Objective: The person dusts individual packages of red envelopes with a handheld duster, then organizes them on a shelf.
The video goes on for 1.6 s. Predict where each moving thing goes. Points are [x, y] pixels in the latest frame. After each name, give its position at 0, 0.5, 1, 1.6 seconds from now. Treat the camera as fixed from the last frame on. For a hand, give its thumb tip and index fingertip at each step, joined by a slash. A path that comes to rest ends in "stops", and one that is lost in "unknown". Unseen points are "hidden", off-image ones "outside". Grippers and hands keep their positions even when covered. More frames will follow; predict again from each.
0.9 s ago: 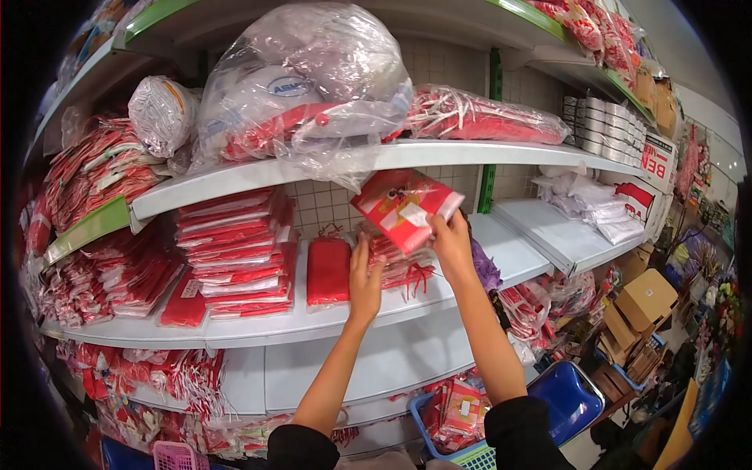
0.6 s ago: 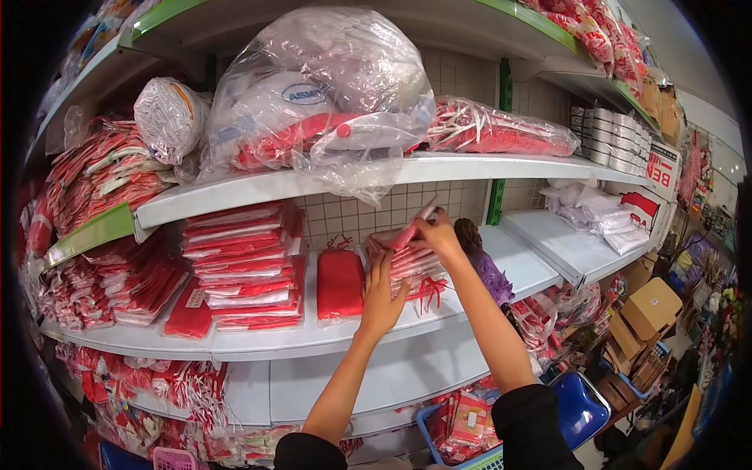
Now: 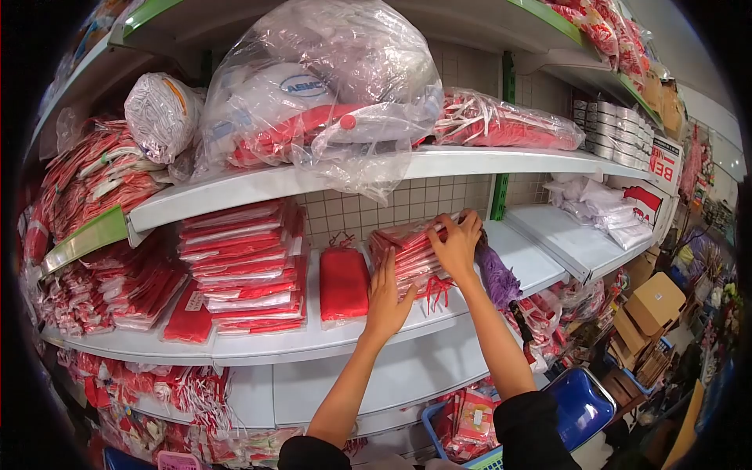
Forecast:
red envelope package in clear plastic: [414, 234] [412, 237] [414, 236] [429, 237]
left hand: [421, 283]/[391, 250] [423, 288]/[391, 251] [424, 288]/[392, 250] [461, 370]/[463, 348]
right hand: [430, 229]/[441, 219] [421, 240]/[430, 224] [427, 246]/[439, 220] [475, 370]/[477, 355]

